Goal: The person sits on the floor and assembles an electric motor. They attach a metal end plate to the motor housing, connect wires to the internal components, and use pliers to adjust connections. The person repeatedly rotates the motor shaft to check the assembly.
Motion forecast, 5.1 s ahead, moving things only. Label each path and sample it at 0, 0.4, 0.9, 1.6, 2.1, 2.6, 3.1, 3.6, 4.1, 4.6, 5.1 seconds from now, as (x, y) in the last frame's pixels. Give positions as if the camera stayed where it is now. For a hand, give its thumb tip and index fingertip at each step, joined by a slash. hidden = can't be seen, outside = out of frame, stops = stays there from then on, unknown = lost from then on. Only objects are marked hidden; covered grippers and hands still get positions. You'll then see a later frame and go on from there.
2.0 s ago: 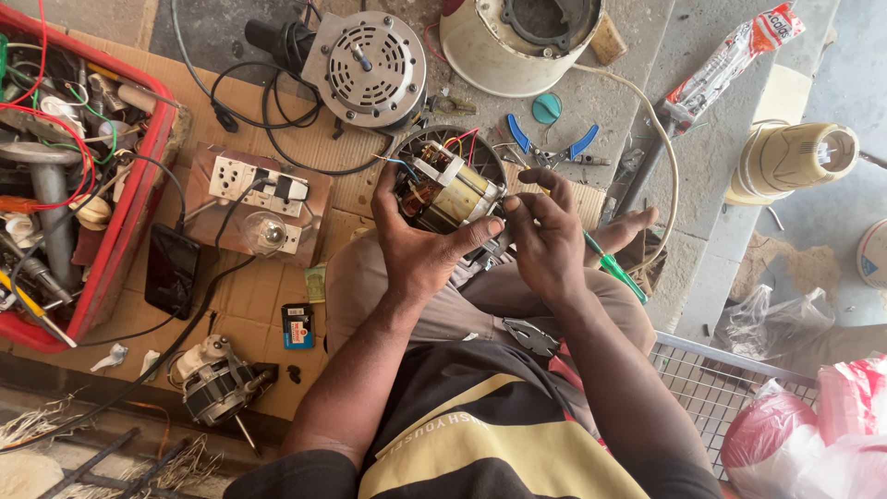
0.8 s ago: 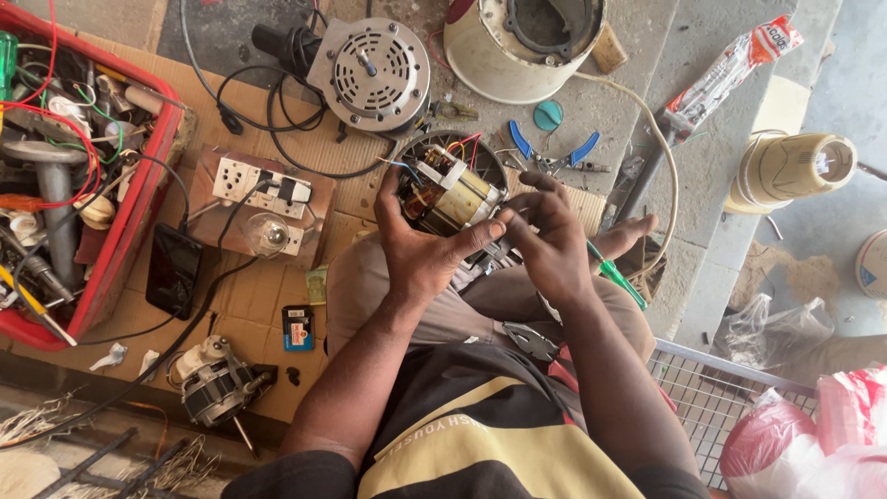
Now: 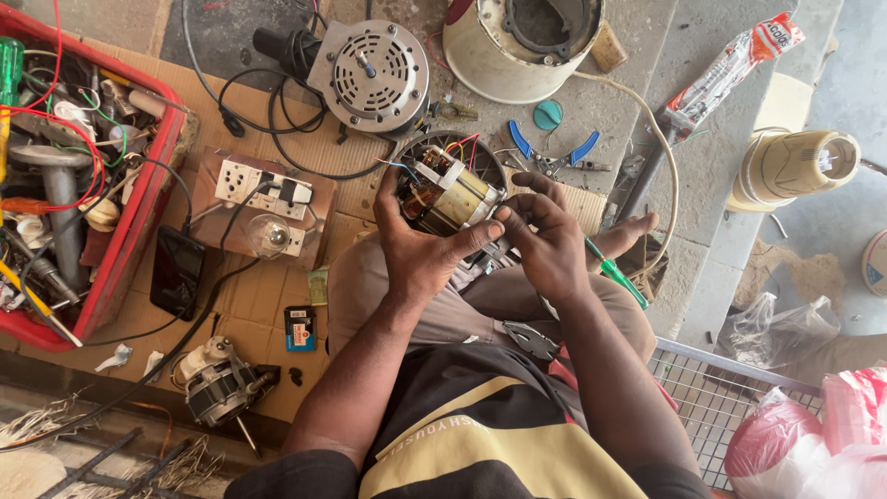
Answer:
left hand: (493, 227)/(406, 162) (494, 227)/(406, 162) (496, 248)/(399, 161) (489, 245)/(407, 161) (491, 245)/(408, 160) (492, 246)/(406, 161) (489, 246)/(405, 162) (487, 262)/(395, 159) (485, 282)/(411, 159) (464, 263)/(375, 136) (484, 250)/(424, 143)
right hand: (500, 215)/(503, 210) (503, 213)/(503, 208) (510, 207)/(506, 202) (504, 212)/(503, 206) (507, 209)/(507, 200) (506, 212)/(509, 200) (503, 214)/(508, 205) (513, 180)/(507, 162) (484, 270)/(495, 189) (478, 265)/(486, 190) (489, 258)/(489, 191)

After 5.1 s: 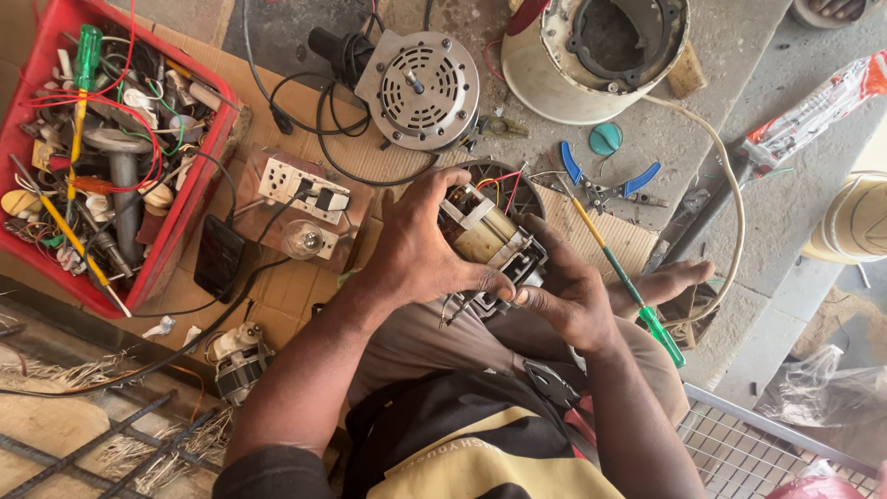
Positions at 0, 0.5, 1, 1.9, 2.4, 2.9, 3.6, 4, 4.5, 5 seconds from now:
electric motor with brass-coloured core and wires: (485, 236) (486, 242) (482, 232) (484, 240) (485, 240) (476, 238) (473, 240) (479, 240) (524, 207) (519, 217)
steel spanner: hidden hidden hidden hidden hidden (820, 310) hidden hidden hidden (651, 114)
brown cloth rag: (689, 312) (689, 312) (689, 312) (689, 312) (689, 312) (689, 312) (694, 315) outside (445, 186) (147, 83)
left hand: (511, 292)/(463, 170) (508, 291)/(465, 174) (510, 282)/(467, 172) (509, 283)/(466, 179) (510, 283)/(465, 178) (494, 280)/(458, 179) (490, 288)/(449, 178) (500, 285)/(460, 178) (548, 263)/(504, 163) (550, 264)/(502, 168)
right hand: (516, 298)/(528, 222) (537, 281)/(536, 225) (530, 249)/(531, 244) (538, 238)/(538, 226) (576, 220)/(588, 207) (778, 301)/(798, 288) (706, 290)/(696, 299) outside (391, 470)/(357, 405) (619, 142)/(655, 30)

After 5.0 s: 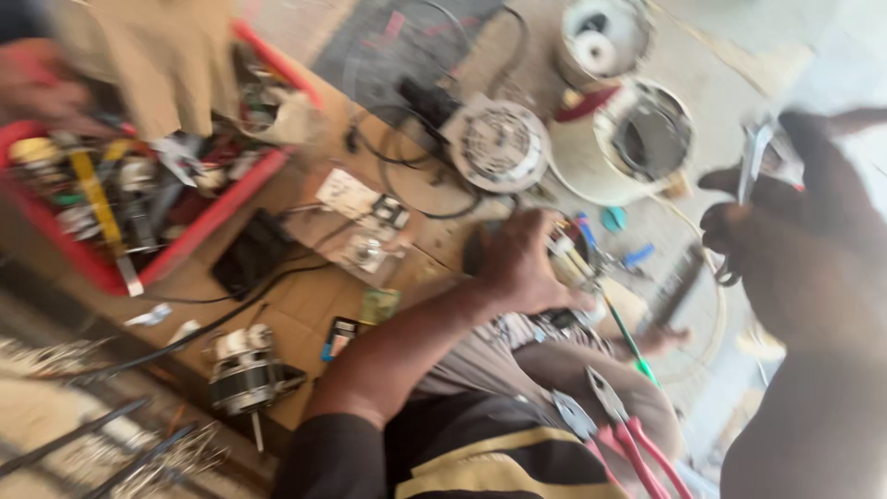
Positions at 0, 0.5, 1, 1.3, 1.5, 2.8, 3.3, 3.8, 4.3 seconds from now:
electric motor with brass-coloured core and wires: (568, 261) (557, 273) stops
steel spanner: (744, 187) (709, 296) (667, 276) (634, 288) (626, 294) (669, 274) (619, 298) (595, 279) (639, 284)
left hand: (591, 304)/(559, 218) (575, 319)/(546, 210) stops
right hand: (724, 200)/(748, 136) (691, 297)/(674, 288) (672, 279)/(663, 243) (631, 295)/(625, 261) (614, 304)/(610, 271) (663, 277)/(671, 245) (609, 300)/(611, 261) (625, 262)/(615, 255) (623, 285)/(620, 268)

